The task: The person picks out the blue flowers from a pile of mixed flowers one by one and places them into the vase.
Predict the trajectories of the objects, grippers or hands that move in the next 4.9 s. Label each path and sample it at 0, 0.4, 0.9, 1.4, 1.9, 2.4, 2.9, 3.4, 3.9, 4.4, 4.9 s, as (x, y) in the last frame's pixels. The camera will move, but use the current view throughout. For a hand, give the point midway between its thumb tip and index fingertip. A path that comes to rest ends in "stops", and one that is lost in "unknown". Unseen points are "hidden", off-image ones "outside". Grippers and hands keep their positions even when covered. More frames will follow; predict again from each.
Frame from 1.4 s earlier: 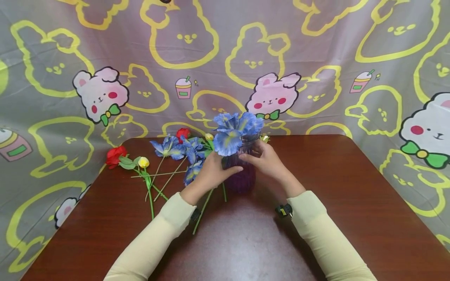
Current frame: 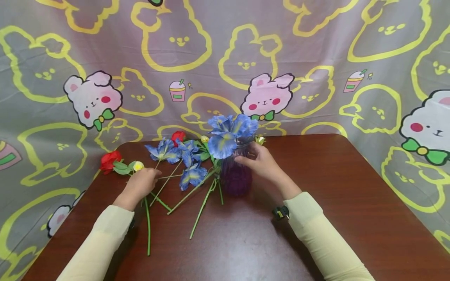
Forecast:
blue artificial iris: (191, 176) (192, 176) (191, 176) (192, 166) (184, 144) (174, 128) (179, 119) (211, 130) (240, 145) (242, 143) (248, 138)
left hand: (158, 177) (157, 180) (155, 180) (157, 177) (163, 168) (174, 163) (190, 159) (213, 171) (233, 182) (238, 180) (238, 178)
right hand: (237, 151) (238, 151) (237, 151) (237, 151) (236, 150) (239, 151) (245, 156) (240, 159) (243, 161) (242, 155) (245, 151)

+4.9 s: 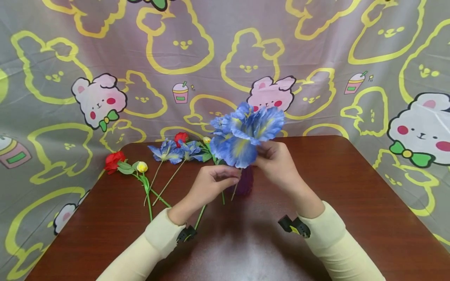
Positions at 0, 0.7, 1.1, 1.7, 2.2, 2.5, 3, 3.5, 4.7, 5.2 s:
blue artificial iris: (250, 138) (279, 119) (299, 105) (330, 89) (352, 81) (352, 81) (327, 85) (293, 93) (251, 103) (248, 106)
left hand: (239, 177) (223, 168) (221, 163) (227, 163) (232, 164) (232, 166) stops
right hand: (246, 151) (274, 139) (285, 123) (307, 100) (320, 93) (318, 91) (299, 96) (275, 110) (248, 119) (248, 122)

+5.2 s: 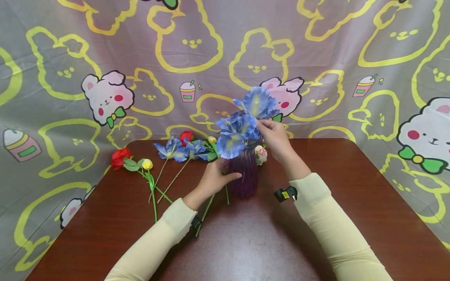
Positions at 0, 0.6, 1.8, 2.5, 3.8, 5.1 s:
left hand: (237, 169) (238, 168) (238, 166) (238, 166) (213, 159) (170, 185)
right hand: (256, 122) (257, 123) (256, 142) (248, 145) stops

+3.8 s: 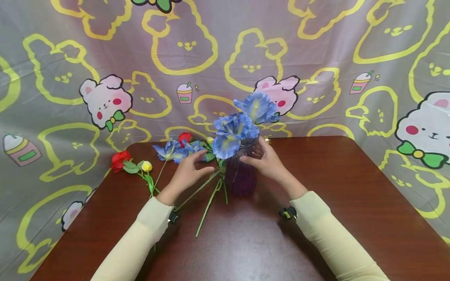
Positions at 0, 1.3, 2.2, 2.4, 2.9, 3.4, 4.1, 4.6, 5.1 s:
blue artificial iris: (193, 148) (193, 148) (192, 147) (191, 146) (192, 144) (189, 136) (183, 112) (187, 101) (208, 95)
left hand: (210, 159) (169, 186) (170, 186) (171, 186) (171, 185) (175, 181) (187, 165) (195, 159) (210, 159)
right hand: (244, 145) (243, 145) (243, 147) (243, 146) (243, 146) (244, 145) (252, 143) (260, 135) (256, 136)

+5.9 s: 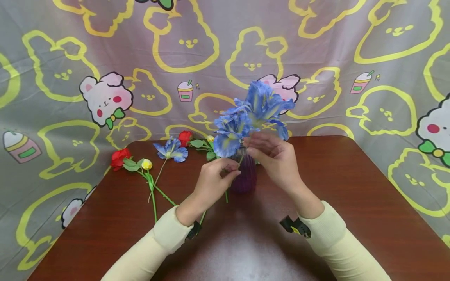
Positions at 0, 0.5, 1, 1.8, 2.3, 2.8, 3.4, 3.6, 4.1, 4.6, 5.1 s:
blue artificial iris: (264, 109) (267, 113) (270, 114) (282, 108) (294, 103) (309, 96) (348, 82) (362, 79) (372, 75) (345, 80) (312, 87)
left hand: (239, 170) (242, 174) (245, 176) (236, 175) (228, 168) (235, 161) stops
right hand: (249, 144) (253, 143) (256, 143) (266, 138) (276, 131) (288, 122) (314, 107) (324, 102) (328, 98) (309, 102) (284, 109)

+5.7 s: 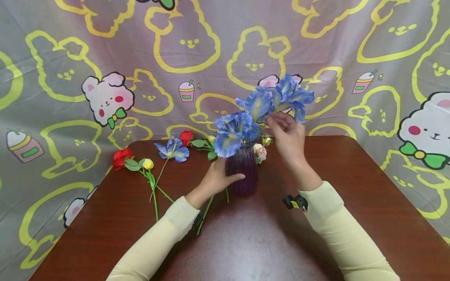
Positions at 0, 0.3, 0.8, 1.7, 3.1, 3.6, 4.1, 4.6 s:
blue artificial iris: (289, 97) (284, 101) (279, 102) (278, 112) (274, 120) stops
right hand: (268, 117) (267, 119) (262, 121) (262, 126) (261, 135) (256, 145) (247, 146) (248, 146)

